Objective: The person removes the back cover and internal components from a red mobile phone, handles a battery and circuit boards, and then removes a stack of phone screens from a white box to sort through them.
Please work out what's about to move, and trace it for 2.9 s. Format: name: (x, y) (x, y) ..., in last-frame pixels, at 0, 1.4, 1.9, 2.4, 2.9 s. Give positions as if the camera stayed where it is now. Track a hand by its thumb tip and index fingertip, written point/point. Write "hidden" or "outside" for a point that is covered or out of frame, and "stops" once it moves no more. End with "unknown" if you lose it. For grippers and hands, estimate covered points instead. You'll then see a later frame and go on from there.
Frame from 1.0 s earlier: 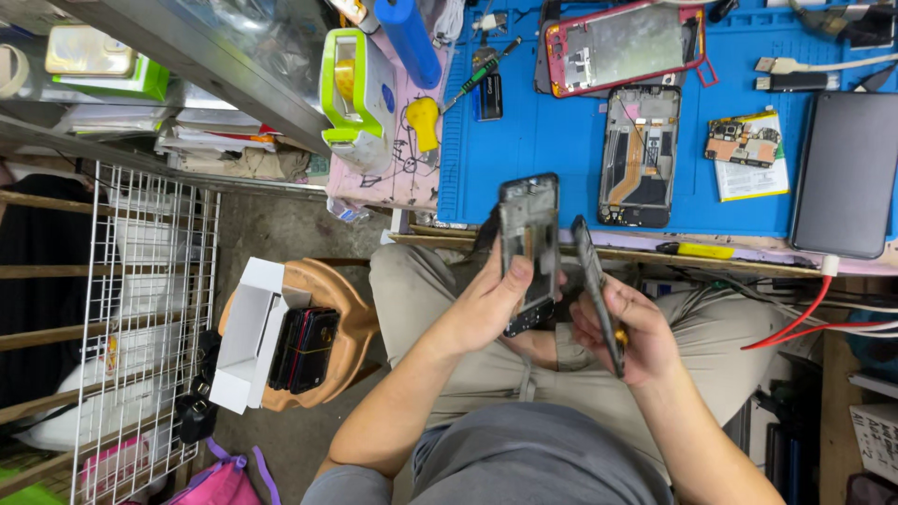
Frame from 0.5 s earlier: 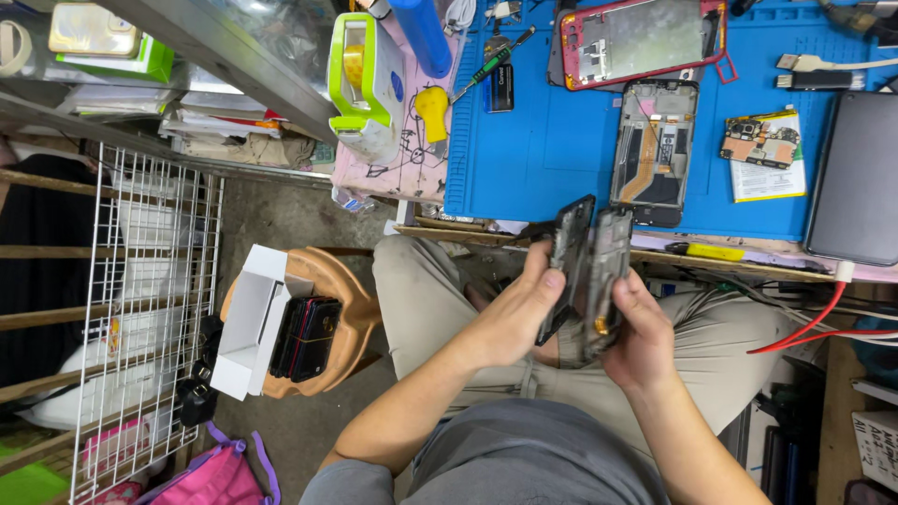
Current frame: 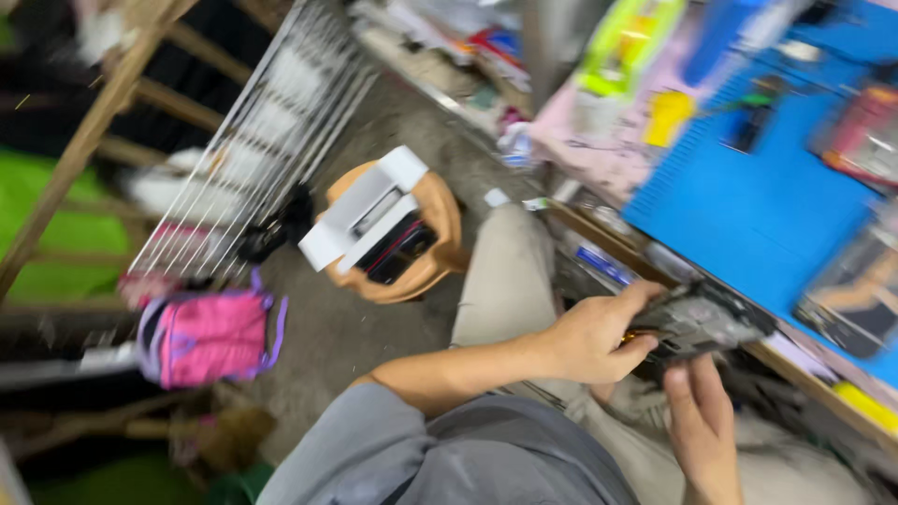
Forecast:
left hand: (654, 343)/(665, 292) (413, 212)/(408, 206) (437, 275)/(421, 225) (425, 260)/(398, 218) (432, 264)/(404, 233)
right hand: (683, 369)/(691, 328) (741, 416)/(747, 406) stops

